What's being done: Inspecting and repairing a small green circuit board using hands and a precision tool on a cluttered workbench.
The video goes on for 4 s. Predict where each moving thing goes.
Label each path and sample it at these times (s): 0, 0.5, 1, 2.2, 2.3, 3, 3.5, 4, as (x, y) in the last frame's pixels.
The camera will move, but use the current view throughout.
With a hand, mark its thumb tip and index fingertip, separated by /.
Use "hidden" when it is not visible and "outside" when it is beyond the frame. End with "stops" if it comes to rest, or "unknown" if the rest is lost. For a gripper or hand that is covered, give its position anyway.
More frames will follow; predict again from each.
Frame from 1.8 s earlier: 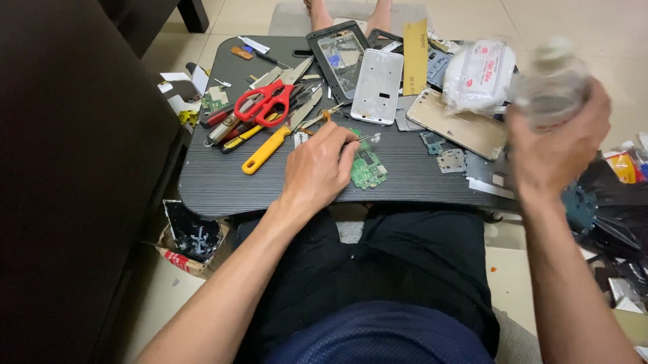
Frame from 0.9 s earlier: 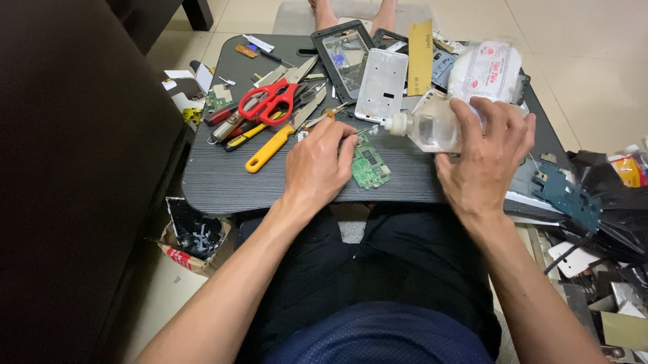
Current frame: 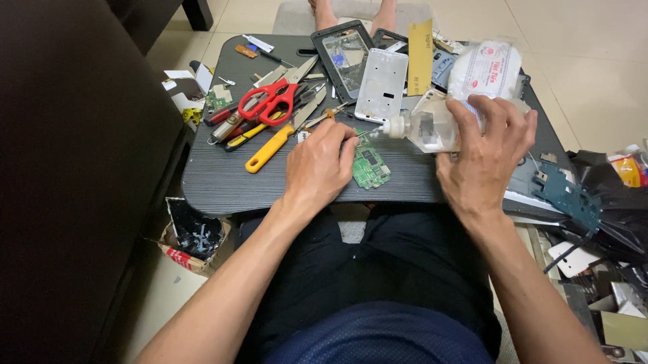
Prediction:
clear plastic bottle: (446, 126) (487, 91) (596, 100) (573, 102) stops
metal tweezers: (359, 135) (358, 137) (358, 134) (340, 156) (340, 157) (344, 172) stops
small cotton wad: (375, 133) (373, 134) (372, 132) (352, 159) (349, 158) (355, 173) stops
left hand: (353, 141)/(350, 139) (353, 141)/(349, 140) (352, 140)/(350, 138) (338, 157)/(338, 159) (337, 161)/(336, 163) (338, 172)/(337, 173) stops
right hand: (450, 145)/(451, 100) (461, 122)/(521, 79) (574, 99)/(636, 98) (354, 183)/(367, 152) stops

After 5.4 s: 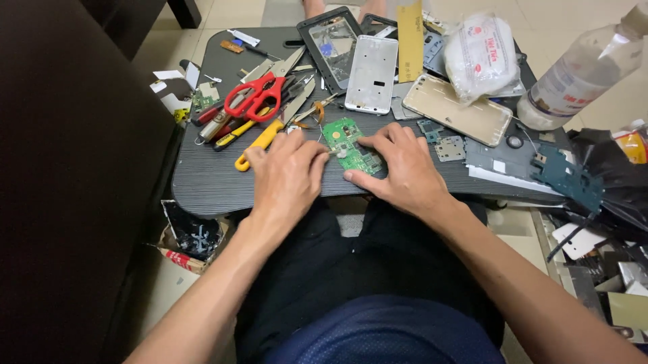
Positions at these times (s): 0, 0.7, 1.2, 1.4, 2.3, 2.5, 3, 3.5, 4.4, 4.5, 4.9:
small cotton wad: (341, 153) (345, 153) (341, 158) (339, 161) (341, 154) (339, 153) (341, 157) (347, 165) (346, 164) (337, 160) (343, 164)
left hand: (326, 153)/(325, 157) (330, 152)/(326, 156) (325, 159)/(324, 161) (323, 162)/(322, 164) (327, 157)/(326, 159) (324, 154)/(322, 155) (324, 158)/(323, 159) (329, 164)/(328, 165) (331, 166)/(329, 166) (320, 159)/(320, 159) (328, 164)/(328, 164)

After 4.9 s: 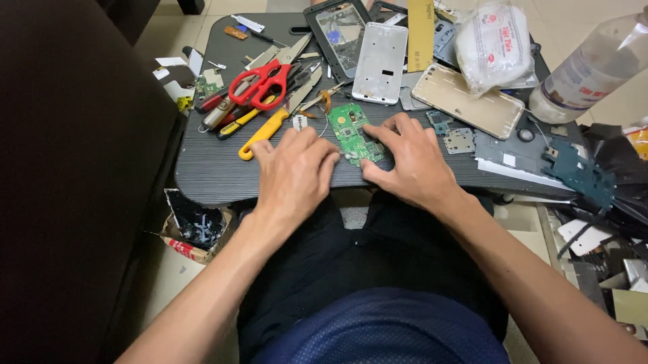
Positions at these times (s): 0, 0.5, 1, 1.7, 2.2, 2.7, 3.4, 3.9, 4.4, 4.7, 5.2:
metal tweezers: (339, 153) (335, 143) (333, 140) (341, 139) (339, 144) (346, 141) (338, 147) (337, 136) (348, 144) (344, 141) (344, 147)
small cotton wad: (349, 156) (346, 145) (343, 143) (352, 141) (350, 147) (357, 143) (348, 149) (349, 138) (362, 146) (357, 142) (355, 148)
left hand: (334, 155)/(334, 155) (328, 144)/(328, 147) (327, 144)/(325, 145) (336, 138)/(333, 141) (335, 145)/(332, 147) (343, 141)/(339, 145) (334, 145)/(330, 150) (331, 139)/(330, 141) (342, 146)/(341, 145) (339, 144)/(340, 143) (339, 149)/(339, 150)
right hand: (360, 163)/(368, 130) (360, 164)/(365, 130) (358, 164)/(366, 132) (358, 164)/(365, 132) (358, 165)/(363, 131) (356, 165)/(362, 132) (360, 165)/(364, 131) (365, 159)/(374, 114) (372, 153)/(374, 148) (384, 133)/(382, 142) (354, 165)/(367, 130)

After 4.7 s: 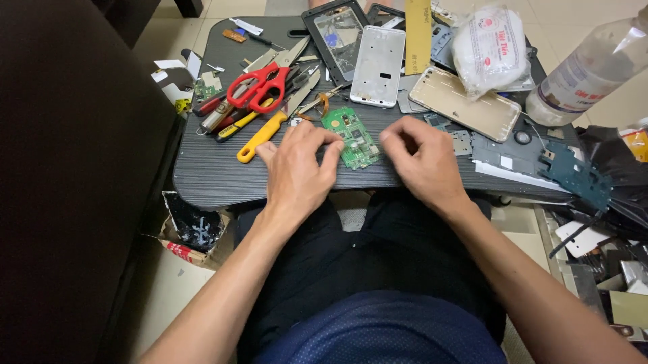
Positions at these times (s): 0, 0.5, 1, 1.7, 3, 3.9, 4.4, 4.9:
right hand: (383, 135)/(381, 143) (353, 166)/(366, 132) stops

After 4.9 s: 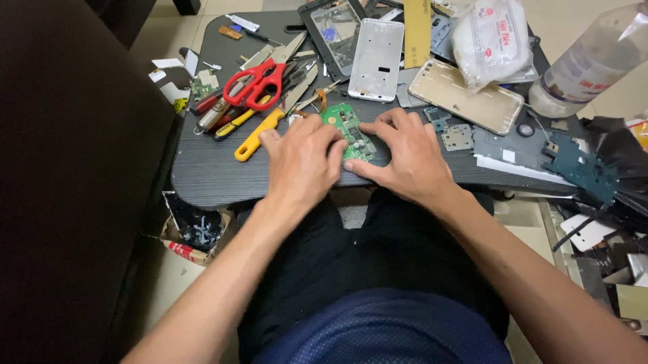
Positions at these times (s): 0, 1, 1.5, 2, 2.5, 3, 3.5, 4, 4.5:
green circuit board: (348, 132) (354, 133) (359, 143) (362, 142) (390, 117) (381, 108) (387, 112) (385, 113) (384, 118)
metal tweezers: (347, 143) (340, 129) (339, 124) (330, 110) (326, 112) (336, 115) stops
small cotton wad: (359, 145) (354, 131) (358, 126) (350, 111) stops
left hand: (342, 143)/(338, 145) (336, 133)/(332, 133) (338, 124)/(338, 125) (326, 110)/(322, 107) (327, 120)/(320, 110) (367, 118)/(360, 110) (349, 131)/(352, 121) (309, 138)/(308, 127) (290, 132)/(295, 115)
right hand: (349, 166)/(363, 129) (358, 163)/(364, 126) (367, 154)/(386, 132) (369, 157)/(388, 130) (405, 124)/(422, 119) (380, 132)/(394, 118) (397, 96)/(400, 100) (396, 107)/(413, 81) (394, 109)/(407, 82)

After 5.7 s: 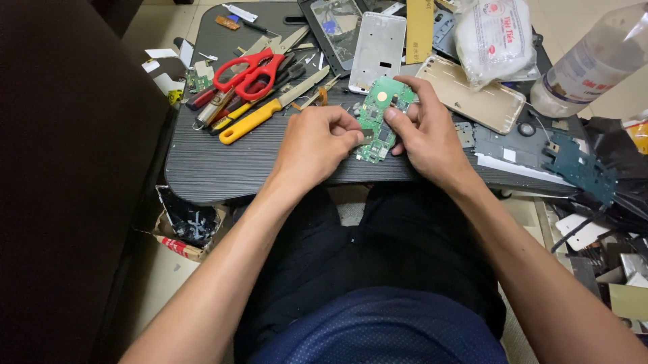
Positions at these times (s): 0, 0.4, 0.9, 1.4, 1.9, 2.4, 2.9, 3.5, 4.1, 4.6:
left hand: (355, 140)/(358, 134) (358, 141)/(363, 139) (361, 139)/(365, 139) (356, 139)/(360, 138) (361, 147)/(358, 151) (354, 149)/(355, 153) (357, 145)/(358, 151) (361, 142)/(360, 148) (362, 139)/(360, 140) (363, 138)/(363, 141)

